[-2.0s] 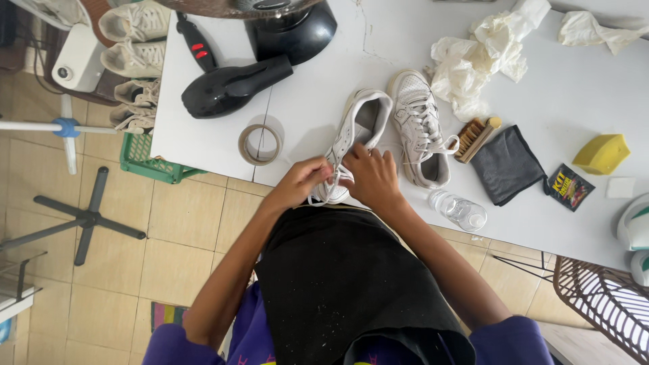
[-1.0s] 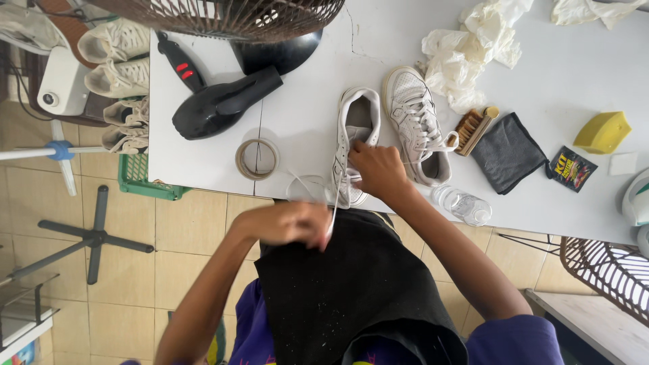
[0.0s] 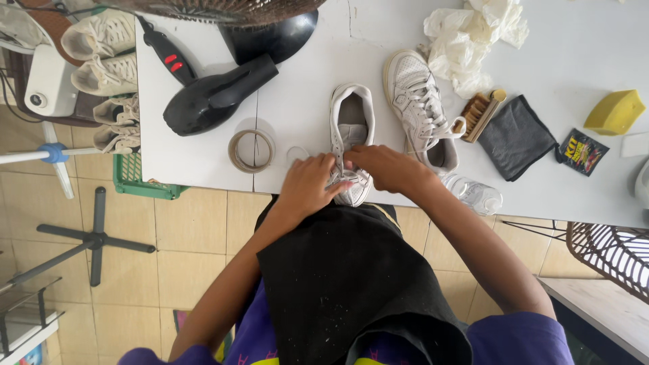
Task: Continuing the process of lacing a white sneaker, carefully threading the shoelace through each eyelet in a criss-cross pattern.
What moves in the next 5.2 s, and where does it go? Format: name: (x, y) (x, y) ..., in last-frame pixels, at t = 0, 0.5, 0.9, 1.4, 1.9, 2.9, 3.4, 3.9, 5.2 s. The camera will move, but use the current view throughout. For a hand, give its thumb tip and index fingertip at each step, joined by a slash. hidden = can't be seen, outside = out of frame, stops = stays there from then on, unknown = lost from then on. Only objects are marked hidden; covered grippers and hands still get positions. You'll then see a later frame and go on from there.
white shoelace: (347, 176) (338, 177) (338, 177) (334, 171) (329, 175) (364, 180) (346, 186) (355, 185) (353, 190)
left hand: (348, 183)/(332, 164) (321, 190)/(317, 178) (334, 168)/(329, 168) (320, 163)/(311, 174) (321, 165)/(323, 174) (360, 205)/(370, 164) (350, 197)/(357, 183) (354, 193)/(356, 187) (353, 195)/(354, 197)
right hand: (378, 186)/(354, 167) (358, 177)/(360, 172) (353, 166)/(352, 160) (351, 176)/(352, 173) (339, 183)/(332, 174) (371, 179)/(371, 177) (344, 186)/(348, 180) (354, 183)/(357, 180) (359, 191)/(360, 192)

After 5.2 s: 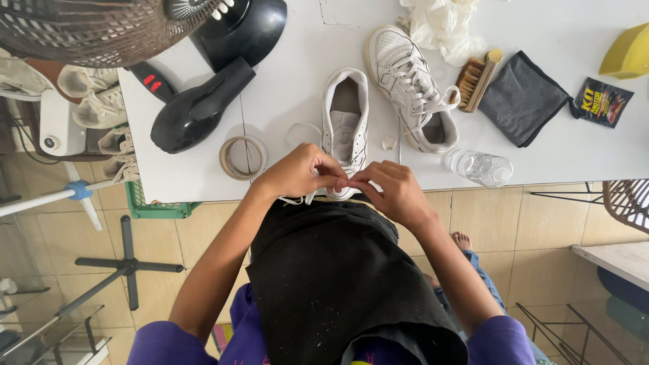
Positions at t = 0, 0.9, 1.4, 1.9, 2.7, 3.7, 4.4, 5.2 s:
white sneaker: (346, 132) (346, 132) (344, 129) (345, 130) (344, 130) (344, 134) (354, 140) (359, 143)
white shoelace: (346, 180) (350, 170) (346, 162) (350, 159) (351, 166) (348, 170) (359, 184) (359, 183)
left hand: (347, 186)/(348, 188) (356, 172)/(353, 175) (347, 156)/(342, 158) (355, 157)/(351, 159) (346, 158)/(351, 150) (349, 165)/(344, 155) (355, 174)/(344, 163) (357, 181)/(355, 160)
right hand: (352, 180)/(353, 182) (353, 166)/(357, 167) (345, 138)/(349, 136) (356, 143)/(362, 140) (356, 165)/(359, 160) (355, 168)/(358, 176) (365, 188)/(366, 199) (369, 178)/(363, 194)

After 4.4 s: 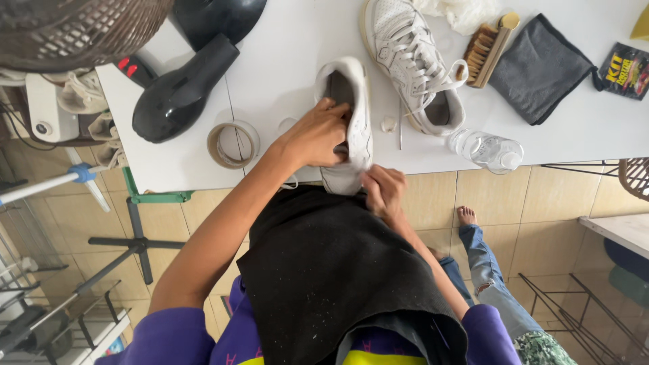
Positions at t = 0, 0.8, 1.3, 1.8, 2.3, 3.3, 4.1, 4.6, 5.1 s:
white sneaker: (350, 124) (357, 127) (367, 128) (367, 131) (367, 133) (361, 131) (361, 136) (353, 137) hidden
white shoelace: (357, 170) (356, 170) (367, 174) (381, 182) (421, 177) (377, 167) (370, 166) (358, 156) (392, 207)
left hand: (352, 160)/(341, 147) (354, 167)/(353, 143) (368, 168)/(360, 162) (367, 166)/(366, 152) (357, 165)/(351, 161) (354, 166)/(360, 161) (365, 162)/(364, 157) (345, 157)/(343, 149) (335, 257)/(353, 289)
right hand: (363, 175)/(364, 186) (366, 164)/(361, 181) (380, 179)/(383, 177) (392, 194)/(393, 207) (504, 242)/(501, 240) (382, 191)/(407, 156) (375, 165)/(388, 155) (371, 149)/(377, 154) (423, 262)/(418, 251)

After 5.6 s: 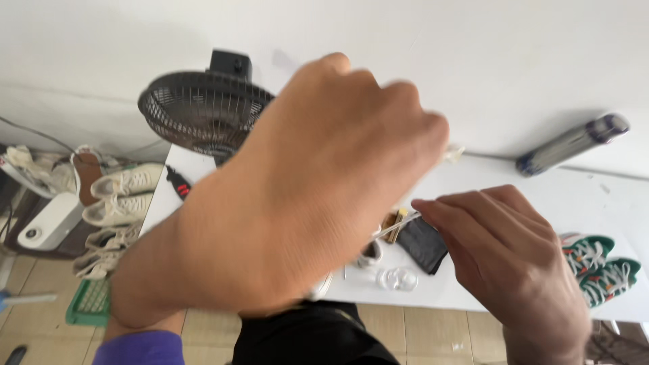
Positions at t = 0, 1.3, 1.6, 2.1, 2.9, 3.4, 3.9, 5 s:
white sneaker: (322, 284) (322, 284) (322, 284) (315, 246) (316, 248) (315, 248) (312, 241) (315, 238)
white shoelace: (396, 225) (407, 220) (342, 261) (312, 275) (318, 282) (323, 262) (321, 263) (318, 258)
left hand: (364, 154)/(365, 197) (437, 137)/(437, 121) (339, 248)/(345, 241) (300, 272)/(305, 250) (320, 289)/(323, 256) (287, 249)/(292, 249) (314, 265)/(314, 244) (318, 255)/(316, 248)
right hand: (439, 207)/(421, 207) (508, 97)/(500, 105) (387, 198)/(389, 201) (324, 267)/(330, 262) (325, 276)/(334, 285) (399, 289)/(390, 288) unknown

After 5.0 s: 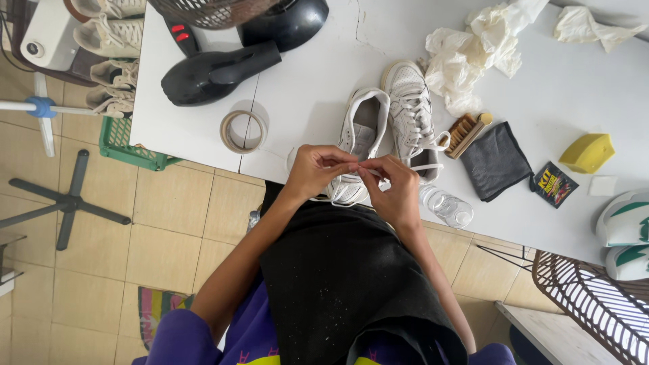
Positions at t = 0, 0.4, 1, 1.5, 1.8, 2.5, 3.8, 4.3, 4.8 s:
white shoelace: (357, 172) (352, 177) (350, 177) (344, 173) stops
left hand: (359, 169)/(357, 159) (356, 169)/(353, 163) (349, 170)/(337, 157) (342, 164)/(338, 156) (343, 166)/(338, 156) (340, 157)/(341, 161) (327, 181)/(322, 145) (305, 201)/(298, 185) (297, 180)/(315, 176)
right hand: (358, 168)/(359, 165) (355, 169)/(356, 167) (358, 164)/(358, 166) (347, 159)/(348, 160) (342, 158)/(344, 159) (338, 165)/(344, 150) (343, 174)/(341, 154) (369, 182)/(366, 155) (356, 183)/(369, 172)

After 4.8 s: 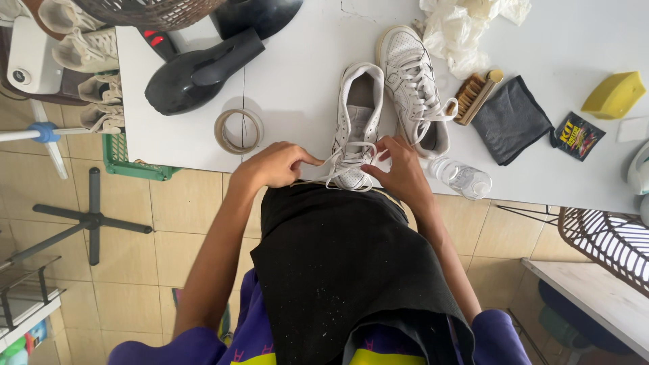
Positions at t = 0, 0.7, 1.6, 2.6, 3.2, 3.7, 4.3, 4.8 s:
white shoelace: (348, 158) (352, 154) (343, 160) (350, 169) (354, 157) (363, 160) (356, 157) (364, 155)
left hand: (302, 175)/(321, 168) (336, 156)/(338, 161) (336, 161)/(333, 143) (300, 146)/(293, 156) (283, 139)/(277, 153) (367, 168)/(370, 161) (354, 141)/(352, 146) (356, 144)/(356, 148)
right hand: (363, 169)/(376, 155) (371, 158)/(368, 150) (350, 169)/(355, 156) (454, 208)/(452, 210) (476, 166)/(472, 177) (367, 154)/(372, 154) (379, 127)/(375, 128) (369, 155)/(374, 147)

